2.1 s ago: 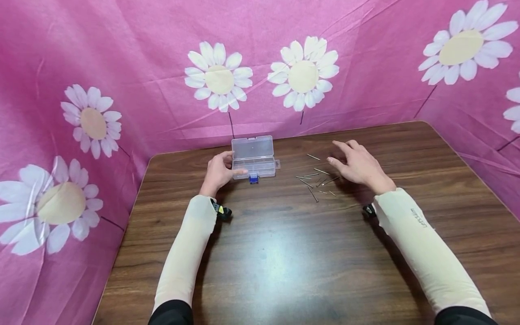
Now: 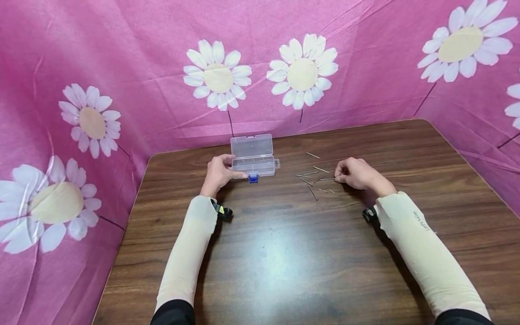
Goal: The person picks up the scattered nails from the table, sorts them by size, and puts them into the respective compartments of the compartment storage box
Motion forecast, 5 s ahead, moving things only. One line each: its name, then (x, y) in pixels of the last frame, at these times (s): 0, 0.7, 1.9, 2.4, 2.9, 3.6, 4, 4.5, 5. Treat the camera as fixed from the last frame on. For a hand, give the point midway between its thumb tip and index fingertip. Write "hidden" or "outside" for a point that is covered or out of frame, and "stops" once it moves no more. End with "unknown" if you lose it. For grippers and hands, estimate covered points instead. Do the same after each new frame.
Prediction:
long silver nail: (327, 179) (326, 177) (311, 165) (300, 163) (287, 160) (268, 158) (259, 157) (253, 158) (252, 163)
right hand: (344, 180) (343, 177) (325, 165) (314, 163) (299, 160) (281, 157) (273, 156) (269, 156) (264, 157)

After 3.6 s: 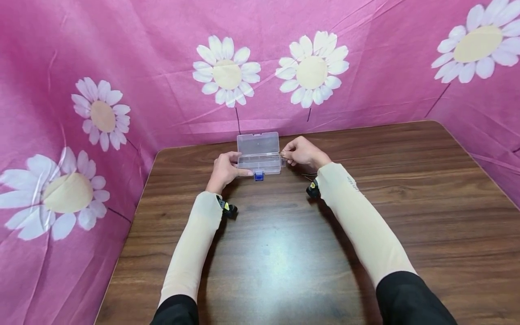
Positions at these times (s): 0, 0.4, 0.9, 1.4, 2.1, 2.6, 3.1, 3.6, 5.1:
long silver nail: (275, 156) (266, 155) (260, 156) (258, 160) hidden hidden hidden hidden hidden
right hand: (288, 156) (280, 154) (275, 155) (271, 155) (289, 152) (312, 161) (332, 168) (337, 171) (336, 163)

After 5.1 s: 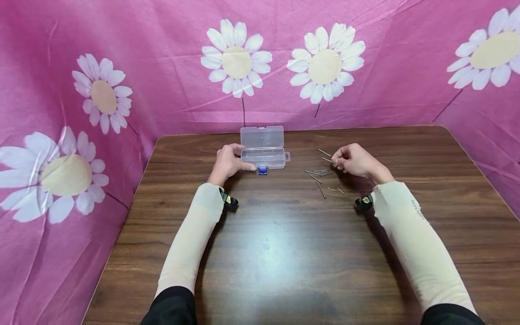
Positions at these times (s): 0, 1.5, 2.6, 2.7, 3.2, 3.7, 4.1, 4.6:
short silver nail: (329, 161) (283, 156) (272, 163) stops
right hand: (343, 163) (293, 155) (286, 157) (287, 156) (291, 155) (304, 153) (319, 150) (334, 150)

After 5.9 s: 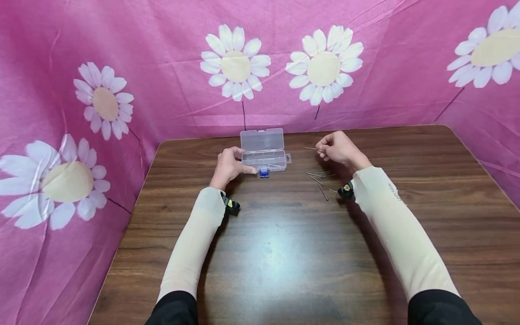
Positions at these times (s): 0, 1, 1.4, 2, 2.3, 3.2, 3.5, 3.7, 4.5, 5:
short silver nail: (312, 149) (275, 162) (271, 164) hidden hidden hidden hidden hidden hidden hidden
right hand: (325, 148) (287, 159) (283, 161) (285, 158) (294, 160) (323, 169) (334, 172) (340, 174) (341, 179) (331, 169)

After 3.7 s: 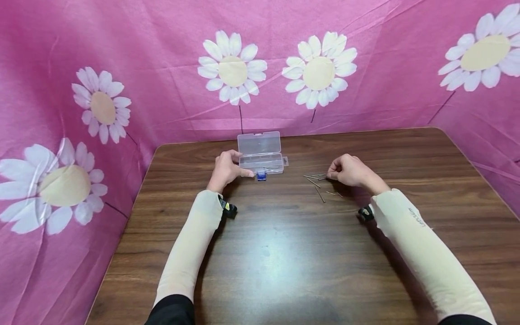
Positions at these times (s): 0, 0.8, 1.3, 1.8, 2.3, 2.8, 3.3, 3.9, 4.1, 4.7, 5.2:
thin silver nail: (321, 180) (323, 180) (316, 171) (302, 165) (285, 164) (274, 164) (269, 167) hidden hidden hidden hidden
right hand: (336, 176) (338, 180) (328, 171) (314, 164) (298, 162) (283, 162) (278, 164) (291, 164) (297, 165) (314, 172) (323, 179)

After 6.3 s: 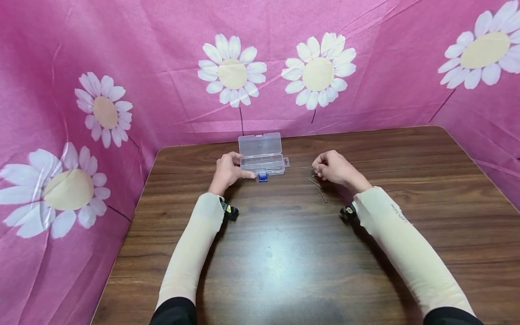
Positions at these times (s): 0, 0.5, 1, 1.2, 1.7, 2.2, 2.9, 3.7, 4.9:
thin silver nail: (307, 168) (297, 165) (282, 163) (277, 164) (271, 167) hidden hidden hidden hidden
right hand: (323, 168) (310, 164) (294, 162) (288, 162) (281, 163) (284, 160) (300, 159) (319, 163) (333, 176)

